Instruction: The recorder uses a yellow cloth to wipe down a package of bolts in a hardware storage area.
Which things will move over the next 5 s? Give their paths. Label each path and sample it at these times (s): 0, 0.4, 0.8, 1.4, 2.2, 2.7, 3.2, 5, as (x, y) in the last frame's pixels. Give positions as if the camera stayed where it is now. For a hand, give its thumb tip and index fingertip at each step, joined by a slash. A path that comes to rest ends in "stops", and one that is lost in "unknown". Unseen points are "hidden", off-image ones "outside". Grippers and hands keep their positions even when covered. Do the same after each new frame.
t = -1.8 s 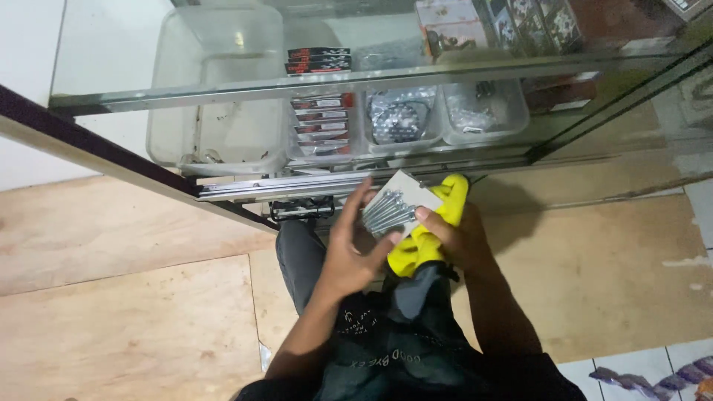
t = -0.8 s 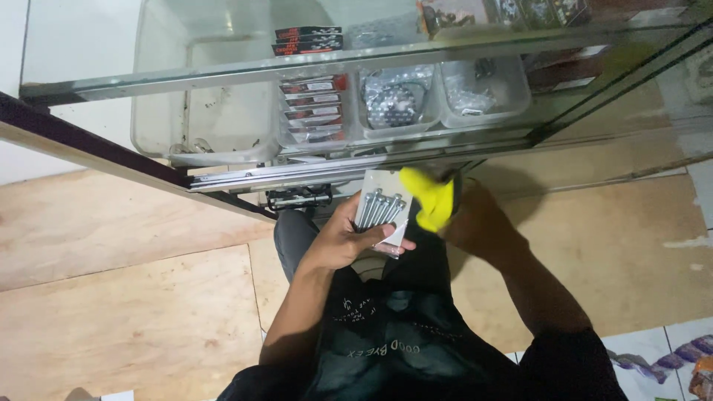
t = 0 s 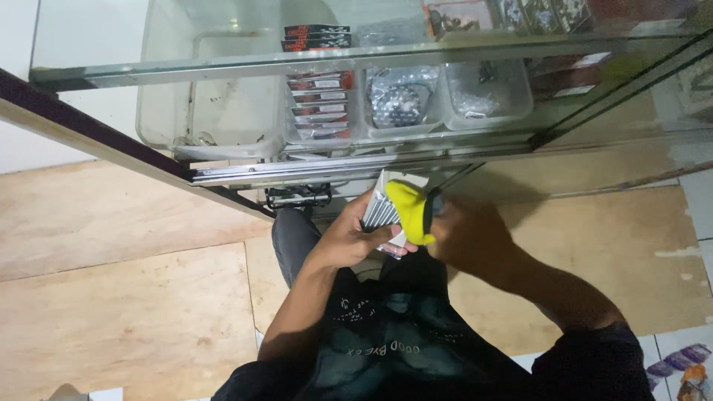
yellow and grey cloth: (411, 209) (413, 198) (398, 228) (406, 231) (427, 214) (421, 218) (425, 207) (443, 195)
package of bolts: (387, 209) (388, 213) (398, 196) (386, 190) (377, 185) (382, 175) (381, 174) (403, 181)
left hand: (396, 229)/(405, 202) (401, 233)/(410, 206) (398, 235)/(405, 188) (372, 240)/(396, 172) (379, 236)/(384, 164) (384, 229)/(388, 161) (392, 225)/(388, 155) unknown
right hand: (436, 235)/(447, 231) (429, 229)/(440, 230) (425, 246)/(433, 242) (437, 245)/(436, 244) (433, 249)/(457, 245) (421, 245)/(447, 243) (417, 229)/(442, 235) (415, 205)/(429, 185)

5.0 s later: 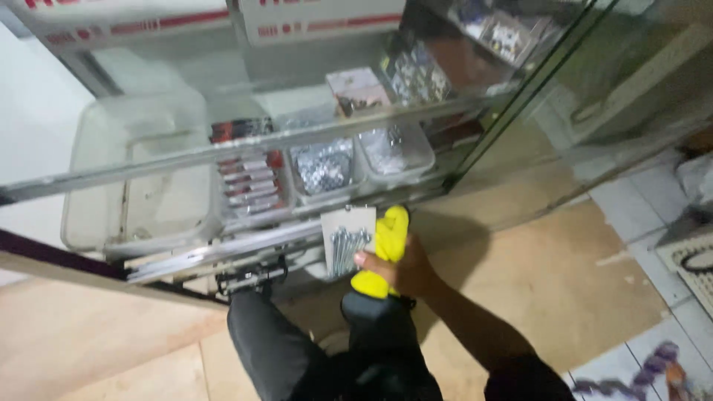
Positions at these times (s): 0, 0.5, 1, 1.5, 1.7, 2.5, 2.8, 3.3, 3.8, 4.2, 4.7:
yellow and grey cloth: (385, 247) (389, 254) (387, 255) (387, 244) (370, 264) (351, 259) (352, 260) (344, 280) (342, 268) (338, 288) (338, 279)
package of bolts: (348, 241) (350, 243) (351, 242) (333, 239) (324, 240) (306, 237) (307, 237) (303, 236) (308, 233) (309, 236) (313, 236)
right hand: (361, 261)/(372, 241) (367, 262)/(371, 258) (364, 263)/(372, 264) (371, 245)/(369, 239) (365, 282)/(363, 270) (349, 294)/(349, 289) (350, 296)/(354, 292) (344, 307)/(353, 301) (342, 299)/(350, 294) (341, 314)/(353, 311) (343, 306)/(351, 301)

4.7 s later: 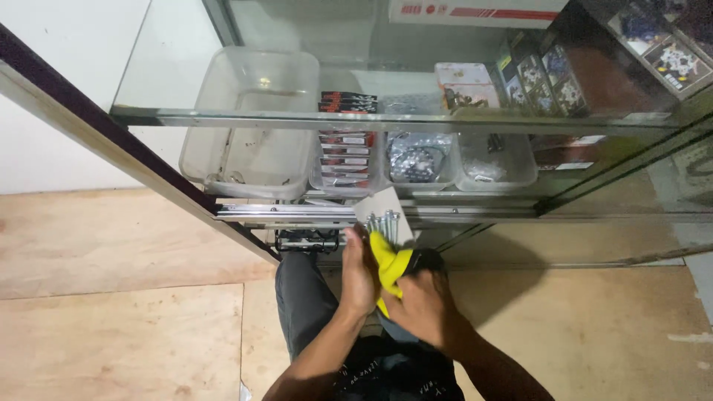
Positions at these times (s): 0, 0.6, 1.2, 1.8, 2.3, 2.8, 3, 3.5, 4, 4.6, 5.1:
yellow and grey cloth: (390, 266) (406, 253) (438, 257) (440, 256) (438, 263) (437, 263) (442, 262) (442, 264) (451, 265) (449, 262) (436, 257)
package of bolts: (383, 219) (379, 229) (396, 260) (399, 267) (401, 280) (400, 278) (400, 270) (402, 266) (403, 265) (400, 256) (394, 242)
left hand: (348, 233)/(384, 226) (393, 251)/(381, 220) (396, 271)/(403, 250) (401, 276)/(409, 262) (404, 286)/(413, 276) (402, 282)/(411, 273) (403, 275)/(411, 265) (402, 273)/(411, 259) (401, 276)/(409, 258) (401, 264)/(407, 247) (399, 255)/(398, 239)
right hand: (390, 294)/(398, 291) (406, 279)/(418, 285) (433, 287)/(442, 281) (440, 286)/(451, 276) (448, 289)/(455, 280) (452, 288)/(460, 286) (449, 289)/(456, 288) (449, 291)/(468, 290) (458, 290)/(475, 292) (445, 289)/(454, 287) (428, 287)/(433, 284)

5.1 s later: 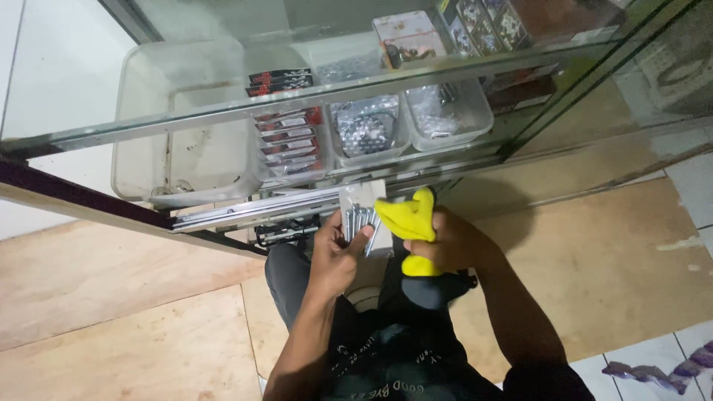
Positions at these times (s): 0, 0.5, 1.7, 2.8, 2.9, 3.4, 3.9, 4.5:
yellow and grey cloth: (412, 223) (407, 250) (390, 241) (431, 225) (433, 222) (428, 218) (407, 228) (409, 221)
package of bolts: (364, 216) (361, 213) (385, 205) (381, 218) (388, 221) stops
left hand: (371, 228)/(368, 213) (366, 225)/(360, 207) (384, 250)/(388, 219) (386, 228)/(387, 219) (389, 230)/(392, 218) (380, 231)/(389, 208) stops
right hand: (409, 254)/(415, 250) (405, 274)/(432, 269) (402, 266)/(417, 257) (420, 236)/(423, 217) (417, 231)/(424, 218) (408, 241)/(418, 247) (398, 246)/(419, 255) (407, 239)/(421, 251)

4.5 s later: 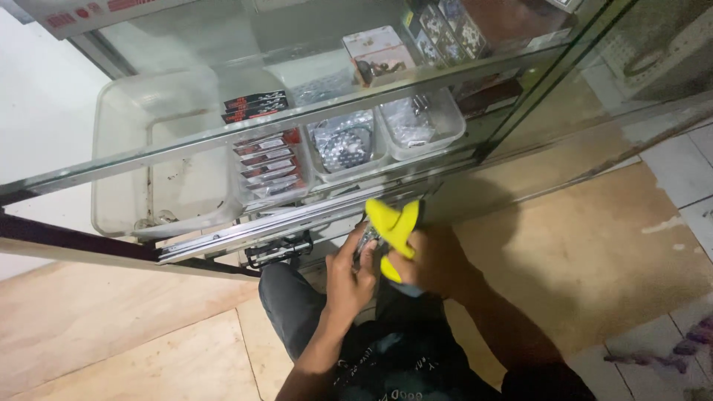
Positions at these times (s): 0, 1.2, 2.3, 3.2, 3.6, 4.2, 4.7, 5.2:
yellow and grey cloth: (394, 231) (380, 260) (381, 266) (375, 269) (381, 275) (417, 233) (398, 245) (406, 228)
package of bolts: (370, 237) (331, 220) (323, 213) (334, 213) (334, 217) (395, 281) (411, 279) (404, 269)
left hand: (367, 243)/(377, 222) (340, 235)/(333, 217) (332, 226)/(328, 221) (343, 217)/(334, 247) (345, 226)/(341, 241) (391, 293)/(389, 270) (408, 288)/(395, 246) (399, 279)/(386, 222)
right hand: (394, 249)/(408, 259) (366, 272)/(380, 276) (365, 282)/(384, 283) (365, 274)/(371, 267) (379, 291)/(376, 280) (424, 245)/(413, 229) (431, 266)/(413, 252) (436, 251)/(419, 235)

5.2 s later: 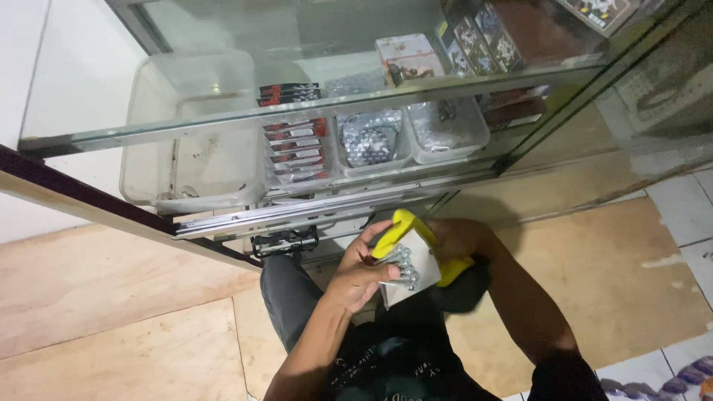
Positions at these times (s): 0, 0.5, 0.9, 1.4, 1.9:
yellow and grey cloth: (410, 232) (440, 229) (399, 238) (447, 224) (406, 253)
package of bolts: (408, 268) (407, 271) (409, 275) (406, 268) (380, 230)
left hand: (403, 277)/(394, 221) (401, 272)/(390, 217) (404, 282)/(399, 228) (398, 272)/(387, 213) (382, 238)/(380, 226)
right hand: (438, 257)/(422, 240) (433, 252)/(414, 234) (432, 262)/(404, 241) (445, 262)/(431, 232) (424, 276)/(440, 274)

